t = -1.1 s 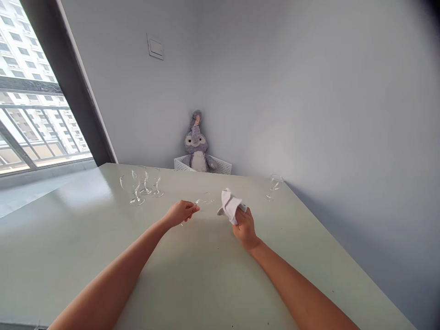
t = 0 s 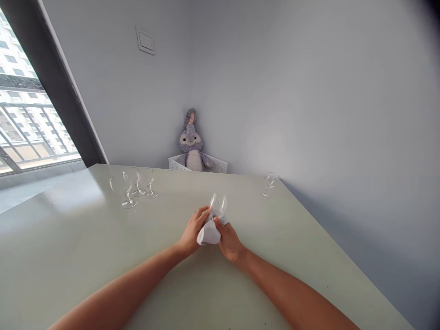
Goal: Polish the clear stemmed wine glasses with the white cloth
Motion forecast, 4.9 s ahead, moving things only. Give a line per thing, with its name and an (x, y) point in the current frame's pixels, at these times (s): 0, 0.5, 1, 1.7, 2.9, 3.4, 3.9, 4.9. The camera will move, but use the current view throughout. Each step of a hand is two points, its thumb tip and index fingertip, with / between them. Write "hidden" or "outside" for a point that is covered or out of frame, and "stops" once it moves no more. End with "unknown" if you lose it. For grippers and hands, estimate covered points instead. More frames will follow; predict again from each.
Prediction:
white cloth: (209, 234) (221, 217) (196, 247) (200, 251) (198, 245) (204, 239) (224, 221) (212, 233)
clear stemmed wine glass: (218, 209) (197, 208) (182, 198) (244, 186) (256, 185) stops
clear stemmed wine glass: (151, 185) (151, 185) (151, 185) (151, 185) (151, 185) (147, 185) (190, 190) (205, 214)
left hand: (213, 223)/(215, 210) (201, 207)/(196, 198) (194, 205)/(180, 191) (206, 217)/(201, 201) (174, 201)/(169, 198) (159, 185)/(142, 183) (187, 199)/(185, 194) (200, 219)/(201, 214)
right hand: (217, 217)/(210, 216) (225, 209)/(223, 212) (198, 259)/(200, 243) (235, 196)/(232, 198) (205, 230)/(207, 227) (209, 228)/(210, 230) (232, 209)/(233, 209) (212, 224)/(208, 224)

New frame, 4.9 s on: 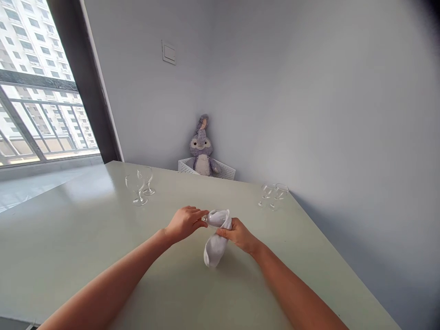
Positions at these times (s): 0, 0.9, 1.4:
white cloth: (217, 238) (221, 228) (211, 218)
clear stemmed wine glass: (212, 218) (208, 228) (204, 223)
left hand: (207, 223)/(207, 218) (206, 224)/(209, 241) (205, 225)/(200, 232)
right hand: (219, 230)/(214, 229) (228, 231)/(223, 236) (211, 237)/(207, 217)

